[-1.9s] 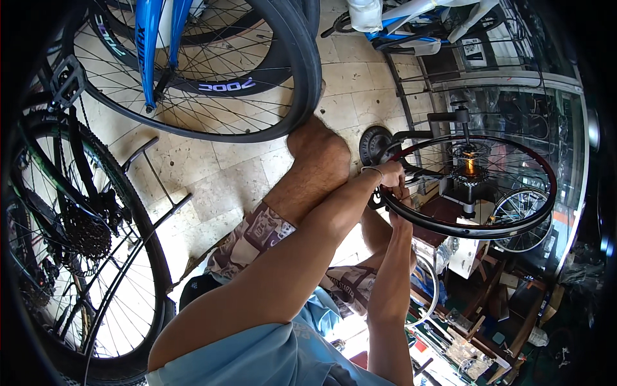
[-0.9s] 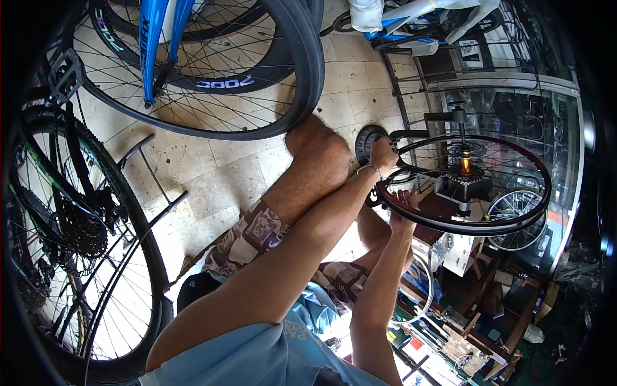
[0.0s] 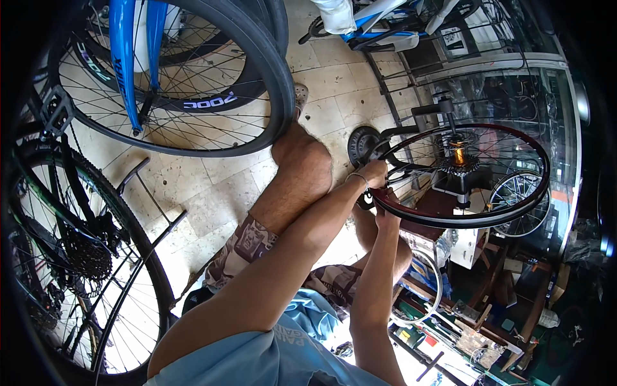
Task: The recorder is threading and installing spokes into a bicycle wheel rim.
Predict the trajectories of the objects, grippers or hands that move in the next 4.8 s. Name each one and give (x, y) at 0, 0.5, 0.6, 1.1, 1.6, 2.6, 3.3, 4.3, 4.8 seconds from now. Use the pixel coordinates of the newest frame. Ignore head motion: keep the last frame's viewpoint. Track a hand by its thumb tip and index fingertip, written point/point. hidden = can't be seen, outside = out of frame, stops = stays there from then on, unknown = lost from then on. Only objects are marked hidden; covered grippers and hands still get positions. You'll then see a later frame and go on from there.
left hand: (375, 179)/(376, 180) (377, 184)/(379, 186) (384, 187)/(388, 189) (377, 182)/(379, 186) (383, 185)/(384, 188) (386, 187)/(383, 186) (385, 181)/(388, 186) (390, 193)/(396, 189) (389, 193)/(393, 188)

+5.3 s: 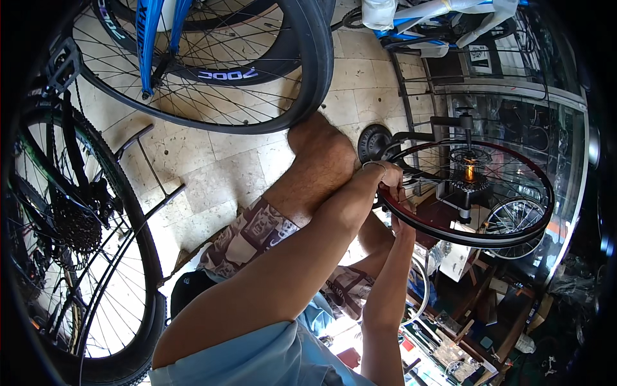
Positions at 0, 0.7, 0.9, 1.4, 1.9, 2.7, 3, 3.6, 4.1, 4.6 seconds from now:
small metal spoke wrench: hidden (404, 184) (402, 148) hidden hidden (395, 153) (395, 154) (396, 153) (396, 153) (396, 163)
left hand: (391, 199)/(392, 195) (395, 187)/(399, 189) (399, 162)/(400, 159) (390, 162)/(392, 162) (391, 169)/(394, 169) (390, 159)/(390, 156) (389, 161)/(390, 157) (389, 160)/(390, 157) (388, 162)/(390, 159) (389, 175)/(392, 174)
right hand: (398, 195)/(395, 188) (406, 193)/(401, 188) (412, 197)/(406, 190) (397, 197)/(393, 192) (406, 195)/(397, 196) (459, 241)/(456, 230) (440, 221)/(431, 209) (464, 231)/(460, 218) (436, 213)/(415, 198) (408, 198)/(397, 190)

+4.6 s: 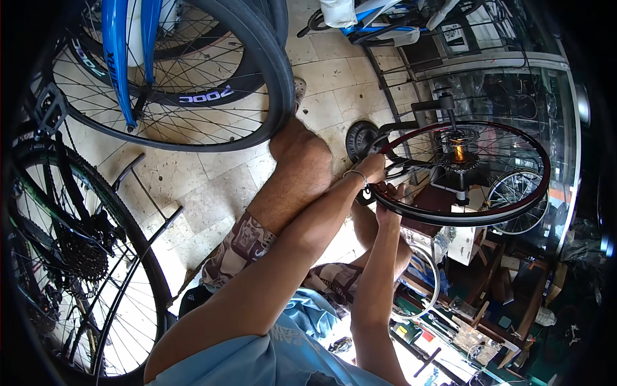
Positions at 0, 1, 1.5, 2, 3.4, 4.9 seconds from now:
black and red bicycle wheel with orange hub: (460, 173) (461, 171) (446, 158) (437, 139) (448, 150) (463, 172)
small metal spoke wrench: (383, 154) (385, 177) (372, 182) (372, 172) (374, 171) hidden
left hand: (379, 168)/(382, 167) (379, 177)/(383, 184) (378, 180)/(382, 181) (375, 179)/(377, 180) (373, 178)/(375, 179) (386, 189)/(388, 185)
right hand: (402, 188)/(390, 182) (392, 187)/(382, 186) (376, 180)/(368, 179) (367, 169)/(358, 171) (376, 181)/(368, 181) (398, 186)/(392, 186)

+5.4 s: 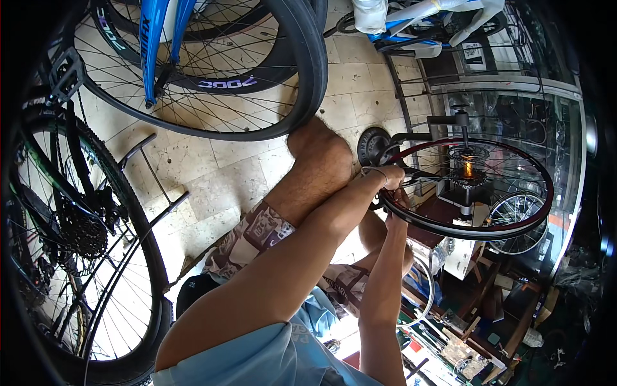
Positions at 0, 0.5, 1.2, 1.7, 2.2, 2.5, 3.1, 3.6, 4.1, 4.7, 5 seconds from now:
black and red bicycle wheel with orange hub: (467, 187) (469, 188) (469, 189) (467, 188) (462, 183) (453, 159) (456, 162) (458, 166) (455, 172) (466, 183) (474, 191)
small metal spoke wrench: hidden (395, 142) (394, 168) (392, 187) hidden hidden hidden (385, 179) (390, 186) (384, 147) (396, 174)
left hand: (393, 188)/(395, 190) (390, 147)/(392, 140) (390, 168)/(394, 164) (385, 187)/(387, 187) (384, 193)/(385, 185) (380, 183)/(380, 180) (382, 186)/(387, 186) (379, 185)/(385, 187) (383, 191)/(387, 191) (380, 156)/(380, 152) (390, 176)/(394, 174)
right hand: (400, 190)/(397, 187) (433, 211)/(428, 206) (406, 195)/(400, 191) (399, 197)/(396, 195) (393, 199)/(392, 197) (376, 184)/(373, 183) (383, 184)/(379, 184) (382, 185)/(377, 183) (380, 189)/(379, 187) (399, 195)/(392, 194) (400, 194)/(396, 191)

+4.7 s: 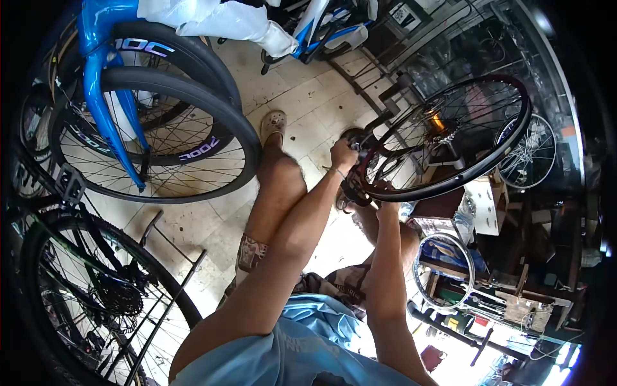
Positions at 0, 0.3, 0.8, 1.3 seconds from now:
small metal spoke wrench: (355, 145) (377, 164) hidden hidden
left hand: (354, 155)/(353, 151) (372, 168)/(375, 165) (375, 178)/(377, 180) (381, 182)/(380, 181)

